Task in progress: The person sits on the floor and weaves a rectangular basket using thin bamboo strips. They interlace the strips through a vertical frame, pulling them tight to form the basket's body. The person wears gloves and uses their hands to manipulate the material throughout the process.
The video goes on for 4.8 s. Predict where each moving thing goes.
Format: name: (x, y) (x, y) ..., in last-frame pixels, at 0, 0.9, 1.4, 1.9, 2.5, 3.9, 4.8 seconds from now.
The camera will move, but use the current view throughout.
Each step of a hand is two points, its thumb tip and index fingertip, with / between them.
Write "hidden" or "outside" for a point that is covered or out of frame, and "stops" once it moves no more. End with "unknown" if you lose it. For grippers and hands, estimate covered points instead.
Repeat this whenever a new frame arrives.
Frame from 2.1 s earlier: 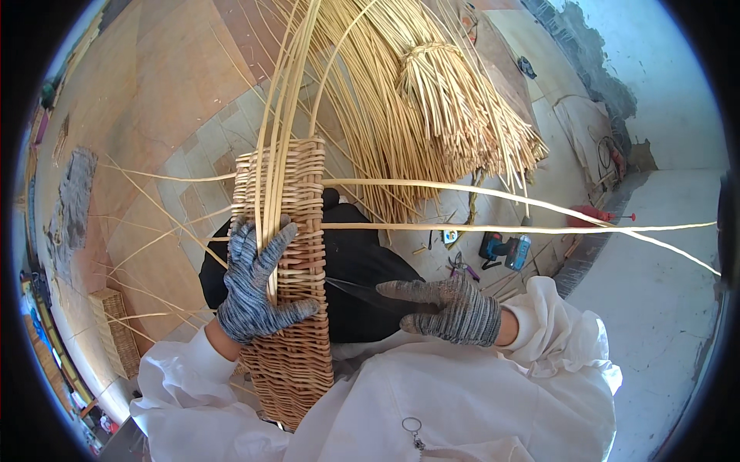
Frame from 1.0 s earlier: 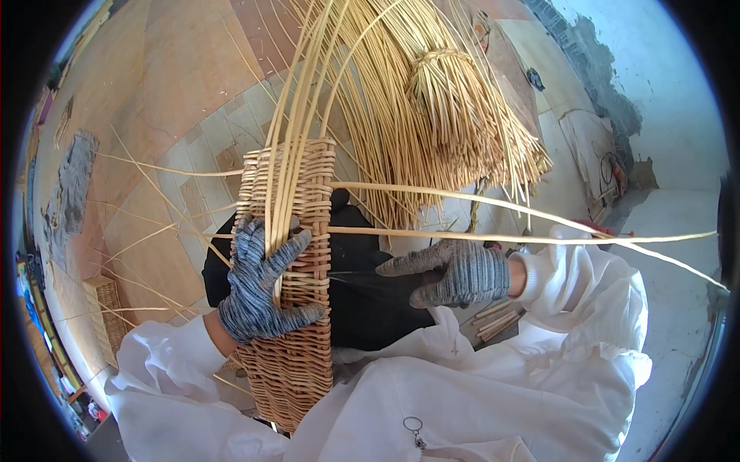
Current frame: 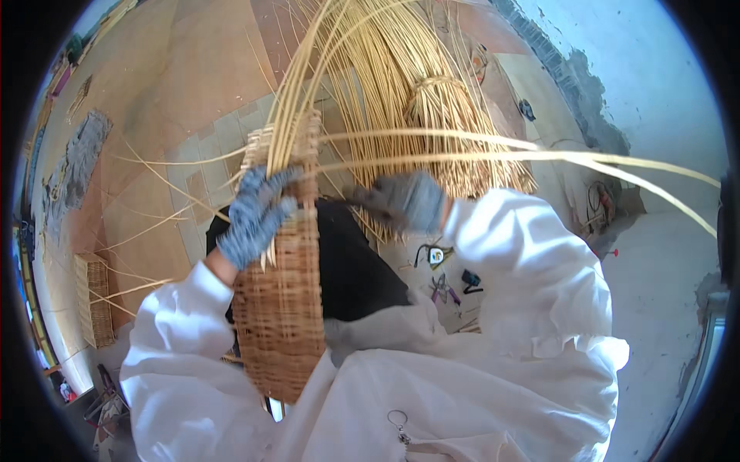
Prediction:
rectangular woven basket base: (283, 266) (290, 273) (290, 273) (290, 273) (290, 273) (288, 233) (281, 233)
awl with wooden handle: (361, 204) (381, 199) stops
small bunch of bamboo strips: (289, 115) (278, 110) (288, 94) (333, 94) (347, 101) (287, 102) (289, 108)
single bamboo strip: hidden hidden hidden hidden hidden (497, 230) (487, 205)
left hand: (296, 214)/(293, 172) (304, 241)/(307, 208) (320, 233)/(320, 199) (303, 225)/(314, 217) (303, 230)/(347, 225) (306, 252)/(287, 178) (311, 245)/(293, 186)
right hand: (375, 210)/(351, 195) (280, 149)/(272, 142) (286, 137)/(294, 142) (317, 163)/(306, 155) (332, 170)/(313, 156) (438, 226)/(430, 221) (405, 218)/(396, 214)

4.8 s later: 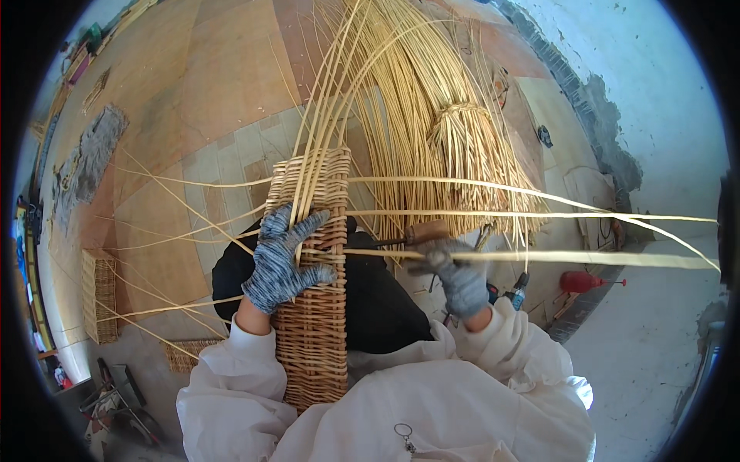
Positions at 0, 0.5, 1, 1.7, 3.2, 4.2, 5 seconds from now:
awl with wooden handle: (410, 237) (427, 254) (440, 267) (408, 321) (385, 289) (415, 251) (415, 251)
small bunch of bamboo strips: (320, 139) (320, 138) (311, 135) (336, 166) (326, 152) (333, 118) (387, 119)
single bamboo strip: (509, 258) (429, 220) (508, 257) (497, 266) (500, 244) (581, 237) (581, 237)
left hand: (335, 280)/(320, 219) (335, 277)/(323, 217) (328, 260)/(315, 218) (337, 329)/(323, 257) (339, 325)/(327, 248) (340, 284)/(352, 251) (353, 288)/(365, 272)
right hand: (430, 264)/(421, 257) (375, 245)/(368, 232) (462, 265)/(451, 255) (420, 343)/(403, 313) (394, 303)/(384, 293) (323, 196)/(306, 159) (392, 215)/(362, 201)

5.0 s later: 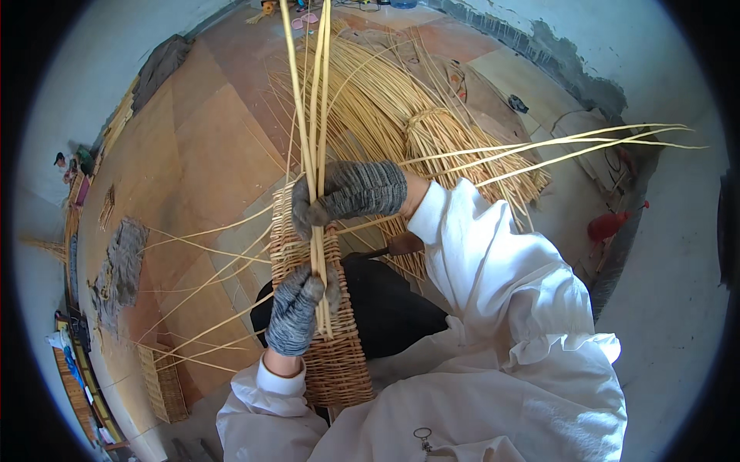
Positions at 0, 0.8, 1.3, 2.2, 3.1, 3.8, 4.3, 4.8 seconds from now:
rectangular woven basket base: (319, 295) (280, 245) (273, 237) (276, 247) (275, 229) (292, 260) (302, 277) (306, 292)
awl with wooden handle: (390, 248) hidden hidden (349, 251) (352, 236) (363, 236) (365, 224) hidden
small bunch of bamboo strips: (314, 162) (622, 225) (602, 247) (582, 224) stops
single bamboo strip: (543, 163) (489, 138) (515, 134) (460, 158) (449, 158) (491, 134) (513, 107) (479, 176)
thick bunch of bamboo strips: hidden hidden hidden hidden hidden (408, 197) (640, 173) (225, 166)
left hand: (312, 282)/(332, 273) (325, 249)/(320, 248) (317, 249)/(311, 247) (340, 266)/(324, 264) (334, 247)/(338, 253) (356, 252)/(345, 252) (357, 230)/(349, 227) (316, 290)/(293, 247)
right hand: (309, 223)/(297, 222) (584, 267)/(569, 278) (557, 306)/(547, 318) (381, 238)/(389, 223) (382, 216)/(389, 203) (415, 221)/(419, 202) (626, 204)/(613, 212) (227, 247)/(230, 233)

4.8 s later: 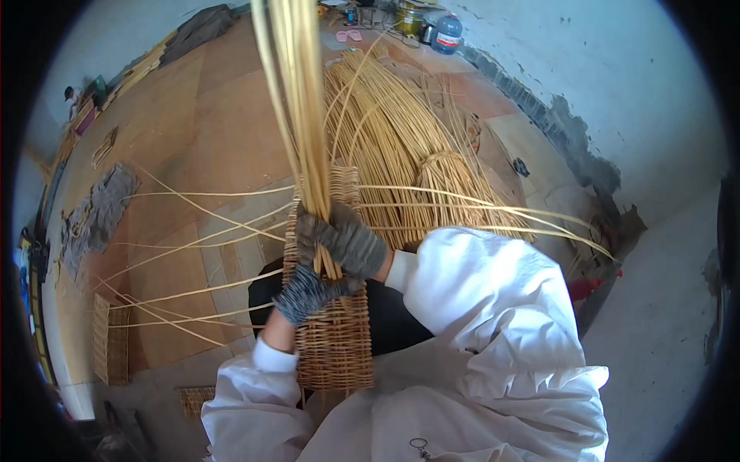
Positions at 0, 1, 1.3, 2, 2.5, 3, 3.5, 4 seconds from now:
thick bunch of bamboo strips: (306, 144) (289, 186) (302, 188) (312, 207) (318, 204) (314, 202) (309, 198) (305, 192)
left hand: (349, 280)/(333, 238) (337, 290)/(336, 277) (340, 298)/(336, 279) (342, 300)/(340, 288) (342, 302)/(335, 287) (336, 296)/(331, 281) (332, 296)/(325, 281) (330, 299)/(324, 282)
right hand: (304, 215)/(301, 205) (312, 237)/(307, 225) (318, 245)/(314, 224) (358, 236)/(357, 215) (332, 252)/(341, 236) stops

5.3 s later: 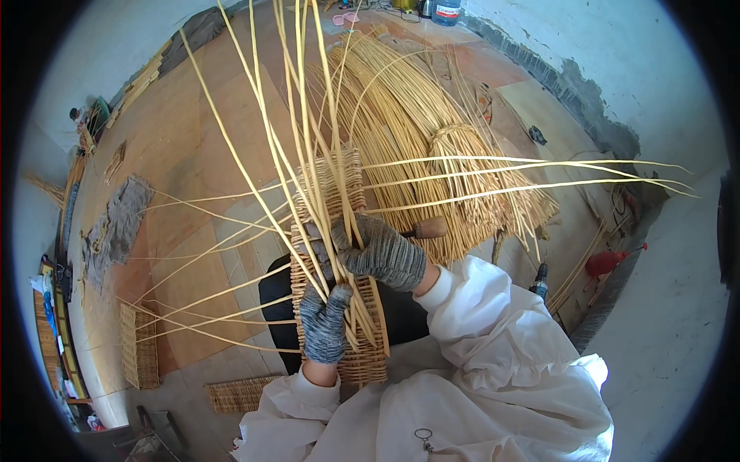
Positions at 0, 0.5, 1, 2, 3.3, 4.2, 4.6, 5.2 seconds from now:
awl with wooden handle: (416, 231) (416, 231) (416, 231) (416, 231) hidden (431, 245) (424, 253) (430, 252)
single bamboo strip: (526, 187) (526, 187) (526, 187) (526, 187) (526, 187) (520, 236) (512, 247) (517, 245)
thick bunch of bamboo strips: (301, 185) (307, 185) (299, 187) (243, 147) (405, 155) (357, 162) (350, 174) (350, 176)
a few bamboo strips: hidden hidden (347, 166) (436, 137) (560, 248) stops
single bamboo strip: hidden hidden hidden hidden hidden (503, 234) (471, 246) (477, 238)
left hand: (345, 289)/(339, 270) (350, 292)/(349, 278) (347, 290)/(344, 276) (290, 266)/(294, 255) (388, 255)/(383, 237) (371, 272)/(360, 222) (368, 274)/(358, 222) (361, 250)/(360, 222)
right hand: (338, 257)/(335, 243) (340, 260)/(338, 243) (344, 260)/(341, 241) (458, 219)/(452, 224) (395, 215)/(387, 216) (451, 253)/(451, 244) (434, 260)/(439, 253) (441, 257)/(446, 250)

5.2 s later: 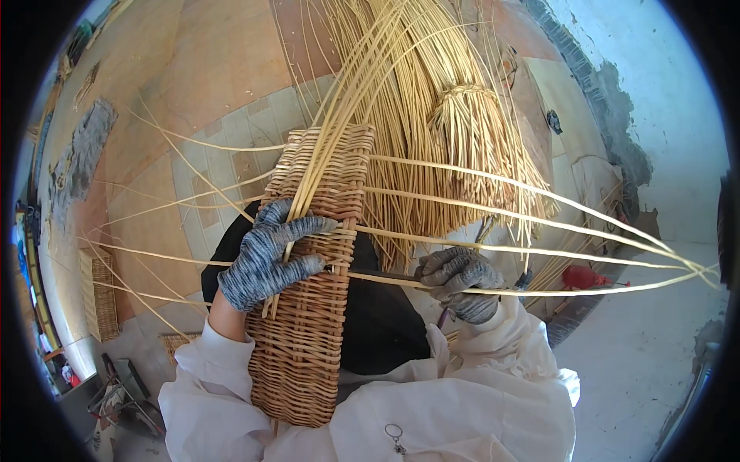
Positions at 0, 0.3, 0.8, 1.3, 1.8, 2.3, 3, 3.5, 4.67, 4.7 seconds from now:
rectangular woven basket base: (308, 277) (302, 274) (318, 277) (297, 267) (295, 268) (292, 266) (294, 274) (290, 267) (304, 280) (303, 284)
awl with wooden handle: (416, 278) (408, 274) (416, 286) (413, 319) (398, 339) (389, 348) (400, 320) (393, 309) (395, 290) (396, 292)
single bamboo strip: (509, 249) (508, 241) (525, 250) (515, 229) (502, 240) (505, 230) (499, 205) (497, 199) (576, 250) (575, 258)
thick bunch of bamboo strips: (324, 150) (315, 145) (320, 144) (303, 135) (311, 169) (307, 170) (294, 161) (297, 144) (297, 197) (298, 201)
single bamboo strip: (486, 292) (480, 297) (523, 273) (508, 280) (491, 299) (493, 287) (494, 267) (492, 259) (550, 297) (552, 300)
left hand: (324, 268)/(327, 224) (322, 270)/(320, 222) (329, 265)/(321, 224) (322, 274)/(305, 210) (322, 349)/(308, 271) (330, 348)/(308, 267) (335, 353)/(317, 276) (335, 349)/(313, 271) (296, 334)/(265, 262) (296, 340)/(267, 269)
right hand: (431, 302)/(440, 295) (416, 296)/(425, 294) (417, 292)/(424, 271) (434, 348)/(419, 311) (417, 365)/(400, 331) (401, 373)/(395, 343) (421, 336)/(394, 310) (413, 318)/(381, 300) (393, 307)/(396, 280) (395, 312)/(395, 282)

